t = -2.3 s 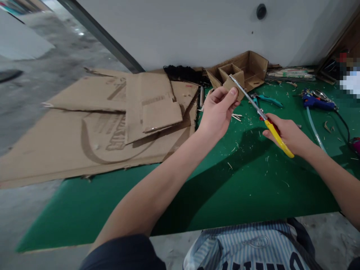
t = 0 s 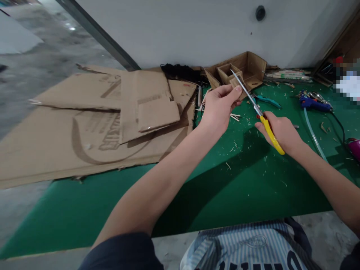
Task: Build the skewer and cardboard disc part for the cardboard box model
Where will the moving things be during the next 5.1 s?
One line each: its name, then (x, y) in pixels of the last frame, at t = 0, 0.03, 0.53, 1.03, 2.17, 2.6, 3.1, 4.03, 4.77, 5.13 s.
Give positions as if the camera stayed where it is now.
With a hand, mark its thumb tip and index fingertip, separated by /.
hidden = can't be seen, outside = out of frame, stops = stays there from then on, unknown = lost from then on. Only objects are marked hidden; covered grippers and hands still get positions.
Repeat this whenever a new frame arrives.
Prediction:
yellow and red handled scissors: (261, 116) (261, 116) (265, 116) (263, 115) (284, 105) (288, 104) (276, 107) (275, 102) stops
small cardboard square: (238, 87) (239, 88) (245, 89) (244, 90) (248, 105) (244, 135) stops
left hand: (243, 85)/(237, 95) (244, 85)/(237, 95) (249, 87)/(245, 97) (247, 87)/(244, 97) (248, 113)/(248, 108) (245, 140)/(243, 141) (241, 138)/(248, 140) (241, 138)/(243, 140) (240, 140)/(246, 139) (235, 136)/(247, 137)
right hand: (253, 123)/(260, 121) (252, 124)/(260, 121) (256, 124)/(264, 120) (257, 121)/(265, 123) (273, 112)/(276, 107) (280, 105)/(280, 116) (265, 112)/(271, 115) (260, 93)/(266, 96) (233, 110)/(229, 105) (238, 106)/(233, 100)

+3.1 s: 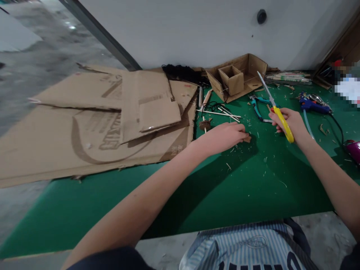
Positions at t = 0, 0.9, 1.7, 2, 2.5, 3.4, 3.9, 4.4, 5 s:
right hand: (265, 113)/(270, 116) (260, 95)/(266, 97) (233, 111)/(229, 106) (238, 107)/(233, 101) (237, 104)/(228, 96) (250, 104)/(244, 109) (251, 110)/(244, 110) (248, 110)/(244, 115) (245, 115)/(241, 121)

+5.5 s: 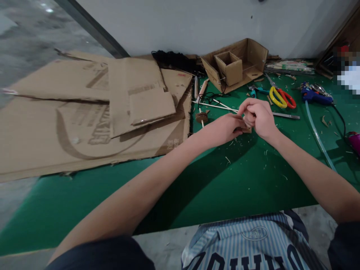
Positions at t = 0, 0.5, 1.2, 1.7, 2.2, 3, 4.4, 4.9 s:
small cardboard square: (246, 130) (246, 129) (246, 130) (239, 123) (230, 100) (231, 100) (239, 109) (241, 107)
thin dark metal piercing tool: hidden hidden hidden hidden (238, 103) (239, 101) (245, 112) (246, 108)
left hand: (242, 131)/(249, 134) (241, 131)/(248, 133) (240, 131)/(243, 132) (244, 127)/(239, 128) (228, 104)/(228, 100) (232, 104)/(235, 100) (239, 111)/(243, 108) (242, 109)/(245, 105)
right hand: (246, 109)/(241, 116) (246, 109)/(243, 118) (241, 105)/(244, 117) (247, 119)/(241, 125) (242, 110)/(238, 106) (239, 101)/(246, 107) (243, 111)/(249, 113) (249, 108)/(249, 114)

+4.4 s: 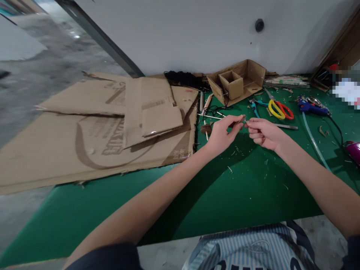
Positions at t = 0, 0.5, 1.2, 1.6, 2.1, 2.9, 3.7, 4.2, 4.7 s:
thin dark metal piercing tool: (246, 124) (247, 120) (250, 117) (248, 118) (249, 116) (248, 123) (248, 122) (247, 122) hidden
right hand: (244, 123)/(250, 125) (250, 120)/(250, 125) (252, 120)/(250, 124) (247, 120)/(252, 125) (251, 116)/(251, 123) (244, 123)/(253, 129) (242, 125)/(253, 130) (243, 120)/(250, 126) (245, 116)/(251, 129)

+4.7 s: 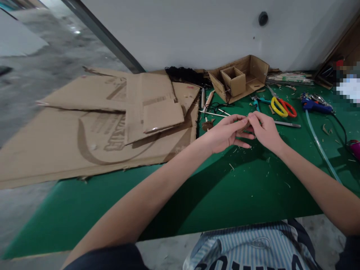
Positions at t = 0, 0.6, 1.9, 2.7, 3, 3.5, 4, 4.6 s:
small cardboard square: (247, 123) (249, 123) (243, 117) hidden hidden hidden hidden hidden
left hand: (249, 119)/(249, 121) (251, 118)/(252, 124) (249, 114)/(248, 113) (257, 144)/(260, 127) (259, 145)/(259, 130) (261, 145)/(259, 132) (262, 148)/(259, 137) (246, 138)/(254, 129)
right hand: (247, 113)/(253, 126) (245, 107)/(253, 122) (250, 113)/(250, 115) (251, 108)/(259, 110) (252, 110)/(256, 114) (251, 115)/(246, 121) (252, 113)/(240, 126) (251, 118)/(255, 110)

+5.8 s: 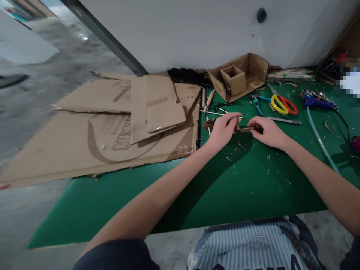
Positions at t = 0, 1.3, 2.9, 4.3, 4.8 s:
yellow and red handled scissors: (280, 101) (280, 101) (280, 101) (271, 103) (262, 112)
small cardboard square: (245, 129) (243, 123) (243, 108) stops
notched cardboard piece: (166, 115) (166, 115) hidden (192, 45) (215, 58)
left hand: (235, 118)/(243, 115) (233, 128)/(235, 122) unknown
right hand: (252, 131)/(249, 129) (251, 121)/(249, 122) (251, 124)/(244, 124) (258, 116)/(262, 104) (251, 126)/(255, 112)

